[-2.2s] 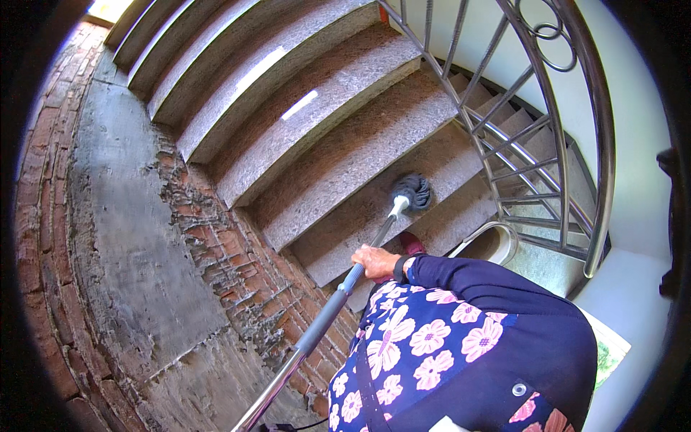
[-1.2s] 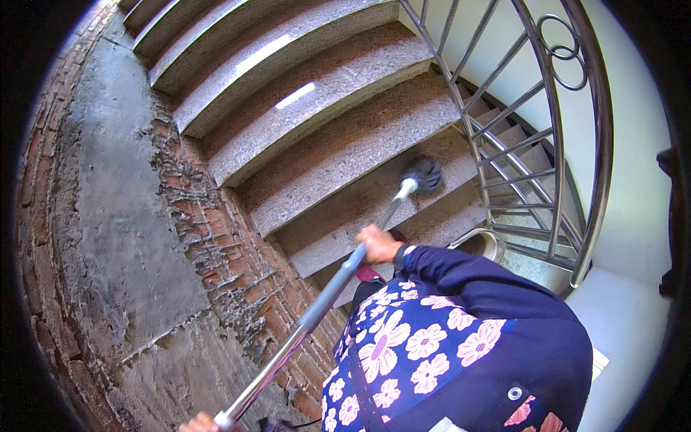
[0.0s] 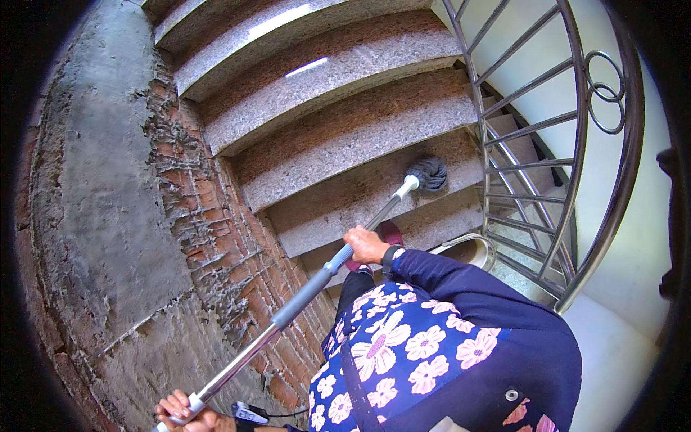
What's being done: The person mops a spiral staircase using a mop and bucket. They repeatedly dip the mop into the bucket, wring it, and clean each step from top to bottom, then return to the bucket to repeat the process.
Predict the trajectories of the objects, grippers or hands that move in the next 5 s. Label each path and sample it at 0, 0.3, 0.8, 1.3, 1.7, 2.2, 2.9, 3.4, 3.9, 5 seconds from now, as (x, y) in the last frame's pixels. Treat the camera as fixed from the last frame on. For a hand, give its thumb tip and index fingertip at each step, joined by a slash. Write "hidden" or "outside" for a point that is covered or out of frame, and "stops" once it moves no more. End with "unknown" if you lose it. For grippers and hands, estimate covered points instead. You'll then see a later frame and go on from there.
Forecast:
string mop with steel and grey handle: (310, 291) (331, 272) (370, 248) (325, 290) (393, 251) (322, 304) (382, 241) (393, 228) (331, 282) (363, 266)
left hand: (160, 414)/(164, 406) (165, 388)/(172, 379) (193, 354)/(202, 352) (165, 401)/(173, 396) (240, 364)/(252, 366) outside (252, 387)/(258, 379) (297, 419)/(288, 379) outside/(170, 428) (140, 430)/(152, 423)
right hand: (356, 250)/(354, 244) (377, 236)/(373, 230) (411, 217)/(408, 212) (371, 251)/(370, 245) (425, 221)/(423, 216) (362, 262)/(359, 254) (415, 202)/(409, 197) (428, 186)/(409, 192) (363, 215)/(362, 220) (373, 203)/(371, 208)

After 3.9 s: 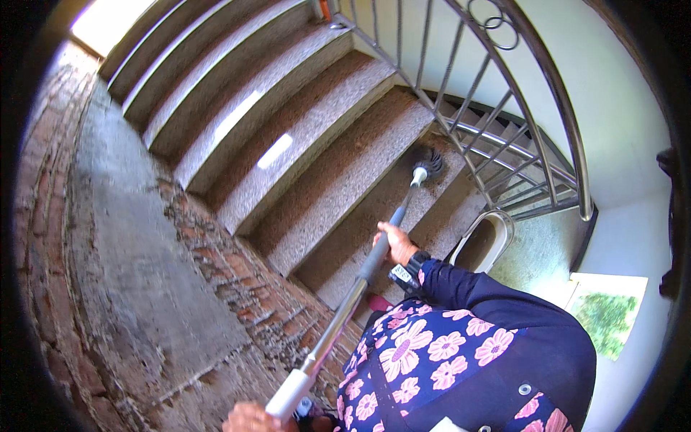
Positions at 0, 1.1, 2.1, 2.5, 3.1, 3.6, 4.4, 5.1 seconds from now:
string mop with steel and grey handle: (378, 253) (397, 232) (382, 222) (398, 194) (418, 216) (372, 247) (395, 220) (324, 318)
left hand: outside outside outside (230, 409)/(247, 393) (214, 395)/(232, 382) (166, 431)/(178, 427) (221, 421)/(236, 406) unknown
right hand: (380, 222)/(382, 227) (385, 210)/(384, 217) (365, 212)/(364, 223) (382, 186)/(382, 193) (407, 205)/(407, 215) (369, 225)/(371, 234) (390, 205)/(393, 215) (322, 300)/(334, 317)

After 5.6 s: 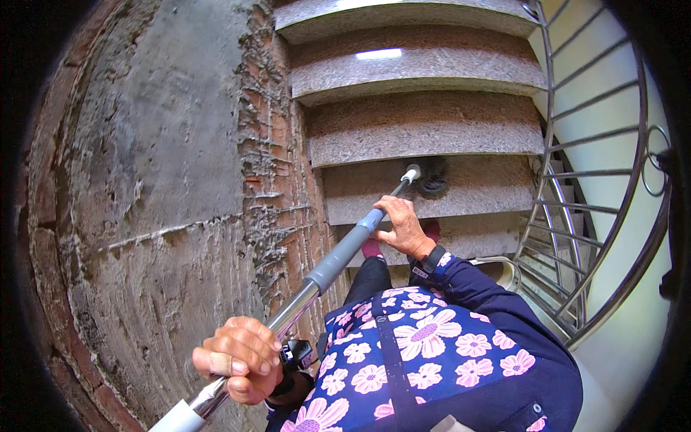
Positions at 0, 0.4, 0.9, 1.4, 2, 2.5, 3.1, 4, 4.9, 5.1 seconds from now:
string mop with steel and grey handle: (343, 252) (309, 272) (277, 300) (371, 306) (472, 254) (368, 304) (305, 364) (328, 366) (331, 370) (347, 371)
left hand: (241, 389)/(238, 369) (208, 373)/(216, 365) outside/(237, 421) outside (440, 308)/(438, 304) (277, 399)/(279, 393) outside outside outside outside
right hand: (379, 234)/(378, 207) (345, 233)/(349, 228) (303, 262)/(298, 257) (390, 262)/(383, 256) (489, 234)/(488, 231) (404, 267)/(404, 262) (330, 317)/(322, 313) (361, 303)/(353, 298) (350, 311)/(341, 311) (359, 312)/(351, 312)

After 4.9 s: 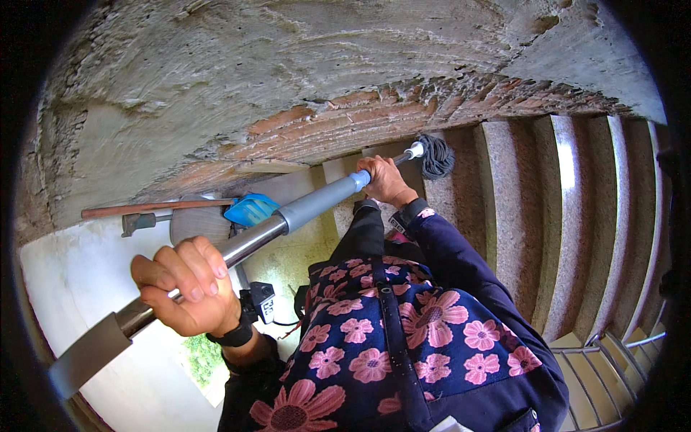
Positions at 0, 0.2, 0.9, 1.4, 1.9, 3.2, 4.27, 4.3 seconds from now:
string mop with steel and grey handle: (322, 201) (327, 224) (277, 186) (255, 170) (270, 186) (290, 181) (313, 202) (315, 204)
left hand: (137, 299)/(167, 287) (170, 343)/(196, 326) (130, 252)/(140, 242) (124, 207)/(128, 200) (111, 257)/(120, 247) (115, 258)/(115, 241) (97, 237)/(107, 225) (98, 229)/(107, 216)
right hand: (363, 187)/(361, 177) (364, 199)/(362, 189) (331, 174)/(334, 166) (315, 164)/(317, 158) (330, 177)/(333, 172) (357, 167)/(361, 161) (362, 195)/(367, 192) (363, 200)/(368, 199)

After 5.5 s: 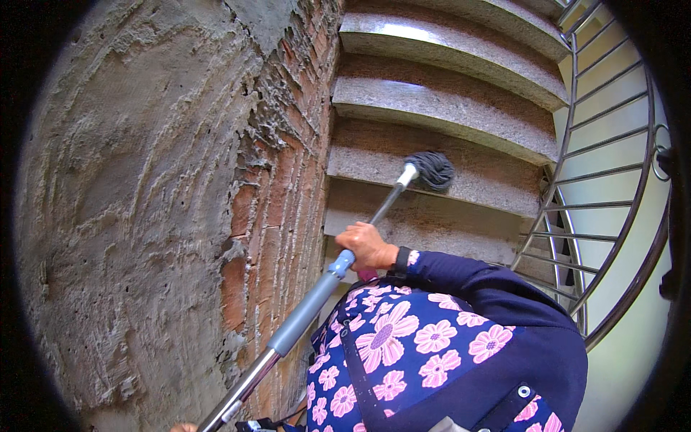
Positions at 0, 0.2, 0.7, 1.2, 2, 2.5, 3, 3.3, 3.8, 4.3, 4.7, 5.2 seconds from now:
string mop with steel and grey handle: (311, 303) (285, 313) (329, 292) (386, 281) (493, 214) (485, 233) (371, 292) (305, 330) (272, 340) (337, 304) (443, 244) (412, 254)
left hand: outside outside outside (255, 428)/(260, 419) (418, 268)/(418, 253) (401, 305)/(407, 286) outside outside outside outside (240, 336)/(246, 319) (153, 330)/(162, 314)
right hand: (348, 259)/(347, 251) (312, 262)/(310, 255) (350, 239)/(347, 233) (417, 238)/(416, 232) (502, 206)/(504, 202) (498, 216)/(499, 214) (398, 257)/(400, 249) (341, 283)/(338, 275) (299, 285)/(294, 281) (374, 264)/(375, 256) (456, 232)/(460, 228) (431, 246)/(434, 240)

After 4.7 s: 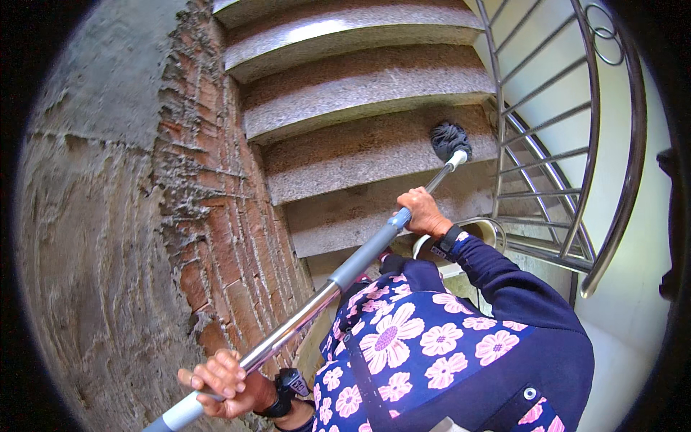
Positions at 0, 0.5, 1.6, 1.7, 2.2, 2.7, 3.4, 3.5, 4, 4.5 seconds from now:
string mop with steel and grey handle: (368, 252) (336, 275) (351, 267) (368, 256) (427, 213) (397, 231) (299, 276) (312, 270) (425, 220) (384, 238)
left hand: (196, 398)/(199, 385) (145, 407)/(148, 396) (199, 359)/(209, 358) (218, 336)/(227, 335) (334, 254)/(326, 245) (272, 296)/(265, 283) (111, 367)/(115, 352) (115, 352)/(123, 340) (294, 233)/(295, 224) (233, 288)/(229, 281)
right hand: (402, 217)/(404, 212) (379, 243)/(380, 237) (383, 248)/(381, 243) (399, 240)/(397, 235) (449, 212)/(446, 204) (423, 222)/(422, 217) (336, 260)/(336, 255) (349, 255)/(347, 249) (441, 223)/(438, 217) (411, 230)/(408, 225)

